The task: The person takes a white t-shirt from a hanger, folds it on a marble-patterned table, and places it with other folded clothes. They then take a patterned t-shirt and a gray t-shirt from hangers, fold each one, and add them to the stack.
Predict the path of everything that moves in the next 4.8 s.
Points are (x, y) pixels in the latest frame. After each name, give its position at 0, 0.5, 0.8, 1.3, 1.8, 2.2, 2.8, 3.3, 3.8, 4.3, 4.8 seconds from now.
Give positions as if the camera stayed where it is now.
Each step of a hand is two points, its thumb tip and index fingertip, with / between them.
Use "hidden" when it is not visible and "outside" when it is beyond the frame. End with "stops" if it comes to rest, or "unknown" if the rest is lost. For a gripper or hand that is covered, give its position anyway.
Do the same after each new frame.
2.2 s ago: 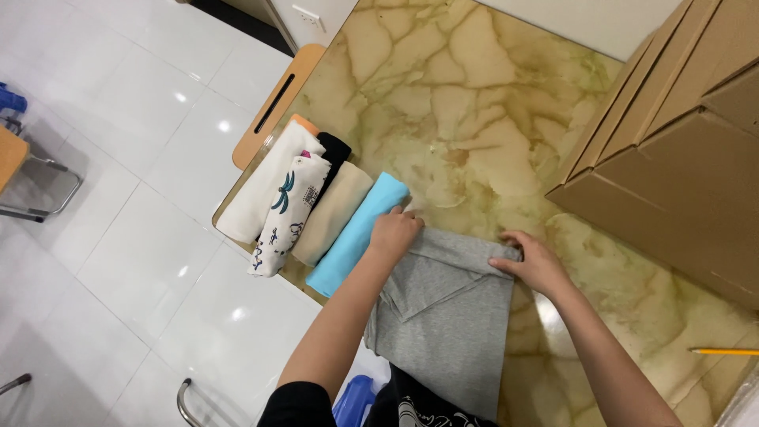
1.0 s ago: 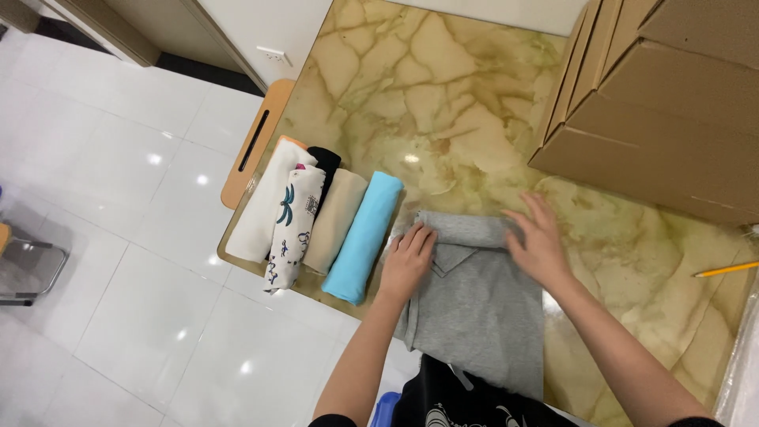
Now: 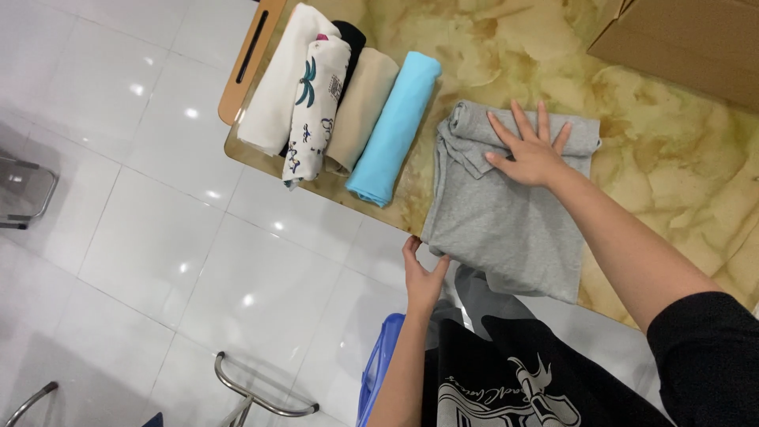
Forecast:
gray t-shirt: (510, 199) (512, 204) (520, 200) (511, 200) (502, 193) (510, 188) (503, 199) (505, 214) (498, 217) (521, 195) (523, 201)
left hand: (446, 255)/(413, 234) (408, 255)/(411, 255) (466, 184)/(450, 162) (472, 129)/(471, 113) (457, 130)/(464, 106) (469, 122)/(473, 120) (457, 132)/(473, 81) (455, 175)/(458, 168) (454, 174)/(466, 128) (476, 120)/(491, 105) (472, 179)/(475, 147)
right hand: (487, 155)/(489, 118) (508, 152)/(494, 113) (507, 155)/(494, 119) (526, 147)/(513, 127) (554, 132)/(555, 109) (570, 140)/(571, 139) (556, 146)/(559, 121) (546, 207)/(555, 192) (545, 187)/(548, 170) (575, 141)/(580, 127) (598, 124)/(615, 116)

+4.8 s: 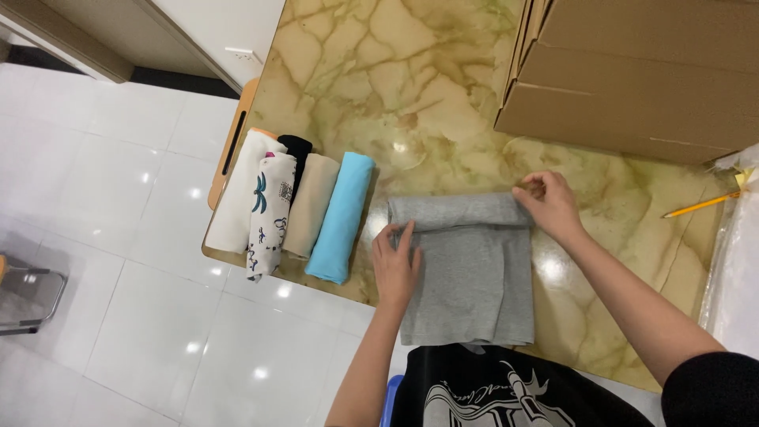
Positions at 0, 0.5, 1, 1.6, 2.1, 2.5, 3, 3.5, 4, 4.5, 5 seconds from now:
gray t-shirt: (463, 264) (461, 259) (461, 265) (461, 264) (462, 269) (464, 264) (465, 268) (464, 263) (464, 257) (465, 277) (463, 298)
left hand: (415, 250)/(411, 224) (412, 310)/(393, 292) (408, 323)/(396, 308) (404, 333)/(411, 307) (400, 339)/(400, 300) (402, 328)/(400, 299) (395, 331)/(395, 298) (390, 265)/(388, 248) (415, 223)/(406, 192) (404, 250)/(406, 241) (402, 284)/(405, 275)
right hand: (512, 190)/(526, 181) (497, 337)/(524, 309) (483, 335)/(504, 298) (525, 334)/(532, 303) (538, 341)/(523, 328) (533, 334)/(543, 324) (537, 341)/(551, 345) (539, 232)/(543, 224) (497, 219)/(502, 198) (508, 254)/(514, 240) (484, 273)/(494, 242)

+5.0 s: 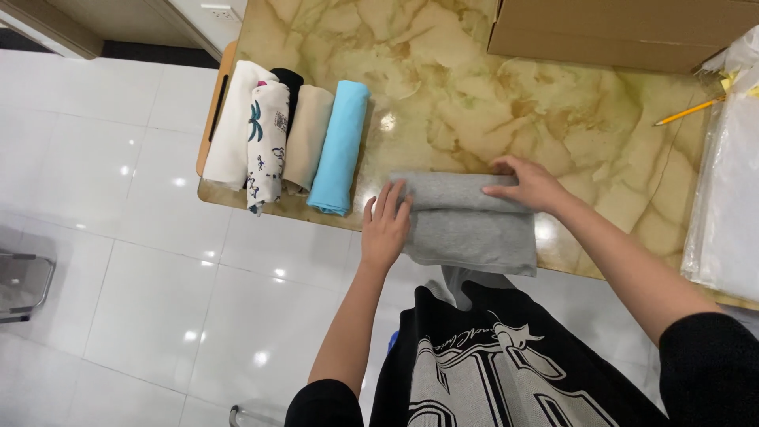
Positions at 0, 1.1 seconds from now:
gray t-shirt: (465, 219) (458, 185)
left hand: (404, 210)/(407, 200) (425, 178)/(419, 167)
right hand: (484, 194)/(492, 166) (473, 193)/(470, 162)

